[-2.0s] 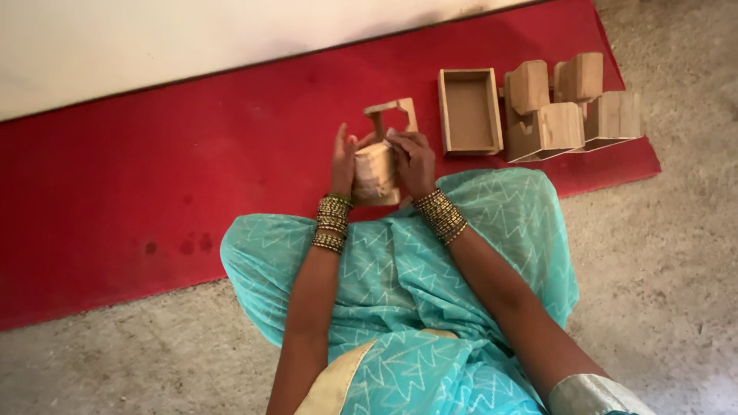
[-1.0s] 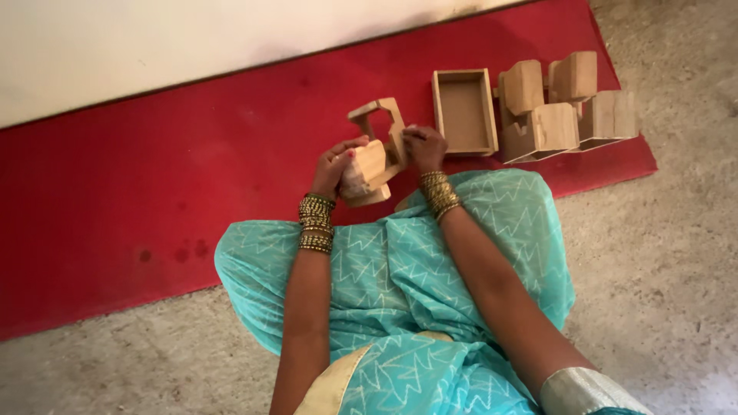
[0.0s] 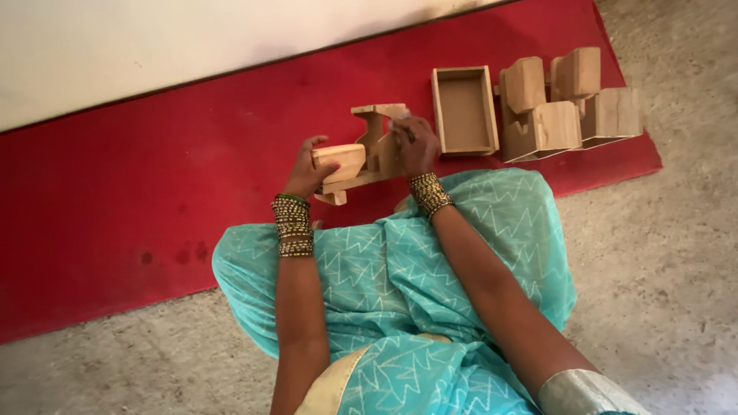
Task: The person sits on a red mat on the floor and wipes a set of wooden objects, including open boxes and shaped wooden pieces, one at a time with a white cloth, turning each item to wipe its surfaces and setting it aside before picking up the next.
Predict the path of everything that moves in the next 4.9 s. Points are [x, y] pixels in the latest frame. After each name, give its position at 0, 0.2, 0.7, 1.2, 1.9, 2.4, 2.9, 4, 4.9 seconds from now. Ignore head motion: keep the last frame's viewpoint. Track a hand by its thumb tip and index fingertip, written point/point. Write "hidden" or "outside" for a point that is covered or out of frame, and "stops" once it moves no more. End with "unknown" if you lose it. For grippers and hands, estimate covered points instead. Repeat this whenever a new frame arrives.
wooden toy truck body: [362, 154] [356, 149] [362, 155] [356, 146] [357, 156] [345, 159] [340, 161] [365, 156] [349, 157]
small white cloth: [399, 116] [404, 141] [402, 104] [397, 165] [400, 125] [369, 160] [379, 136] [368, 153] [348, 150]
left hand: [340, 162]/[324, 136] [339, 154]/[316, 128] [351, 167]/[326, 127] [337, 146]/[311, 127] [337, 152]/[320, 109] [333, 130]/[362, 124] [357, 139]/[365, 134] [337, 137]/[344, 160] [316, 132]/[330, 158]
right hand: [393, 128]/[394, 126] [396, 141]/[397, 140] [398, 104]/[397, 100] [395, 155]/[396, 152] [396, 139]/[393, 131] [364, 181]/[362, 165] [380, 163]/[376, 141] [387, 173]/[377, 161] [365, 152]/[358, 145]

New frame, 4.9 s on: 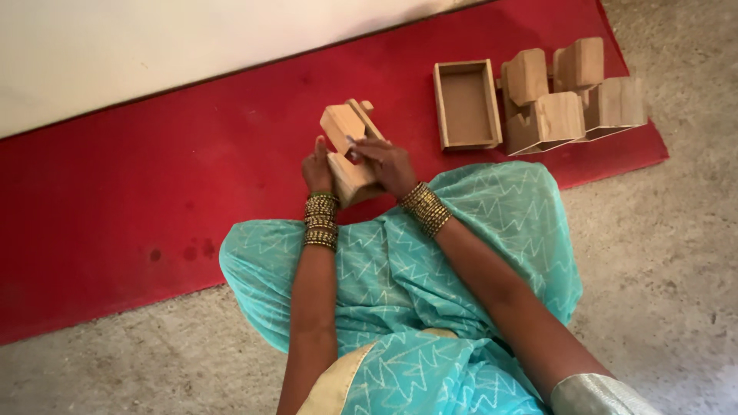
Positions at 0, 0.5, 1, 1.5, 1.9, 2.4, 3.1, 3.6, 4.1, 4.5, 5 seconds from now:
wooden toy truck body: [353, 153] [363, 156] [365, 150] [363, 147] [358, 138] [367, 142] [356, 133] [351, 113] [347, 115] [366, 143] [377, 149]
small white cloth: [352, 146] [400, 126] [394, 112] [394, 113] [393, 149] [373, 132] [390, 137] [379, 127] [386, 138] [397, 124] [361, 150]
left hand: [319, 129]/[334, 154] [302, 135]/[326, 143] [309, 131]/[330, 139] [308, 124]/[327, 140] [299, 130]/[321, 130] [310, 127]/[331, 132] [297, 130]/[316, 130] [353, 132]/[313, 108] [363, 138]/[349, 139] [334, 139]/[327, 142] [340, 144]/[335, 151]
right hand: [369, 148]/[362, 141] [409, 128]/[403, 117] [389, 122]/[387, 114] [385, 120]/[382, 115] [396, 147]/[398, 145] [384, 140]/[375, 129] [397, 146]/[384, 147] [381, 130]/[380, 119] [391, 138]/[387, 132] [400, 131]/[401, 122] [362, 165]/[359, 157]

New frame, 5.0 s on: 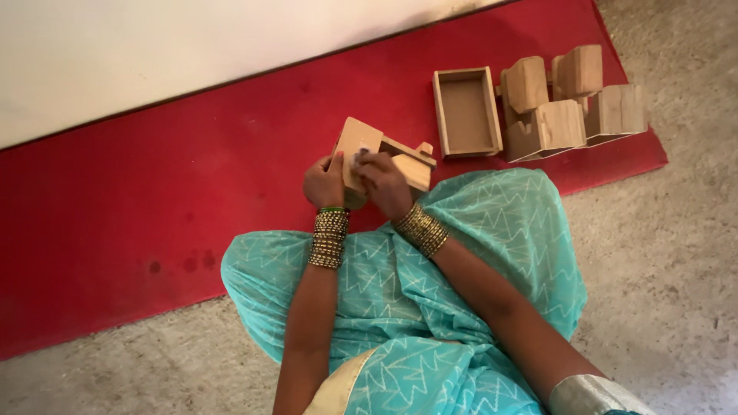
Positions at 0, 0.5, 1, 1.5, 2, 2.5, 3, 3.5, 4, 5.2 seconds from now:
wooden toy truck body: [376, 157] [374, 157] [375, 157] [375, 157] [376, 158] [373, 156] [372, 160] [382, 155] [379, 155] [360, 153]
small white cloth: [361, 159] [361, 174] [366, 170] [397, 153] [422, 157] [387, 146] [415, 159] [418, 148] [405, 152] [370, 142]
left hand: [340, 152]/[334, 159] [344, 152]/[338, 160] [350, 150]/[342, 158] [357, 152]/[347, 159] [349, 150]/[340, 157] [349, 150]/[340, 157] [335, 148]/[331, 156] [372, 179]/[361, 164] [378, 185]/[369, 164] [315, 142]/[328, 140]
right hand: [362, 173]/[359, 166] [366, 181]/[364, 176] [374, 170]/[374, 165] [403, 143]/[401, 141] [426, 148]/[424, 144] [386, 161]/[391, 135] [416, 154]/[420, 153] [423, 142]/[418, 135] [401, 158]/[403, 146] [389, 155]/[387, 149]

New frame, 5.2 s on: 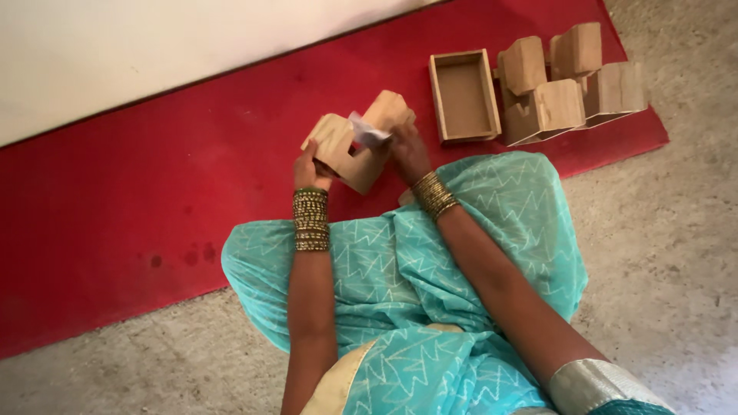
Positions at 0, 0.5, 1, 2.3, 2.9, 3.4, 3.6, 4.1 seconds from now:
wooden toy truck body: [357, 142] [359, 145] [359, 149] [357, 149] [371, 134] [360, 135] [354, 139] [354, 140]
small white cloth: [368, 130] [391, 132] [401, 115] [395, 115] [412, 110] [402, 118] [379, 126] [368, 140]
left hand: [312, 132]/[325, 130] [329, 137]/[335, 136] [327, 137]/[332, 137] [327, 137]/[333, 137] [380, 162]/[364, 134] [353, 125]/[362, 115] [322, 126]/[323, 110] [312, 128]/[314, 114]
right hand: [387, 143]/[385, 137] [402, 131]/[403, 116] [412, 123]/[417, 107] [395, 128]/[387, 115] [418, 114]/[411, 99] [396, 125]/[395, 113] [385, 130]/[378, 111] [376, 147]/[369, 136]

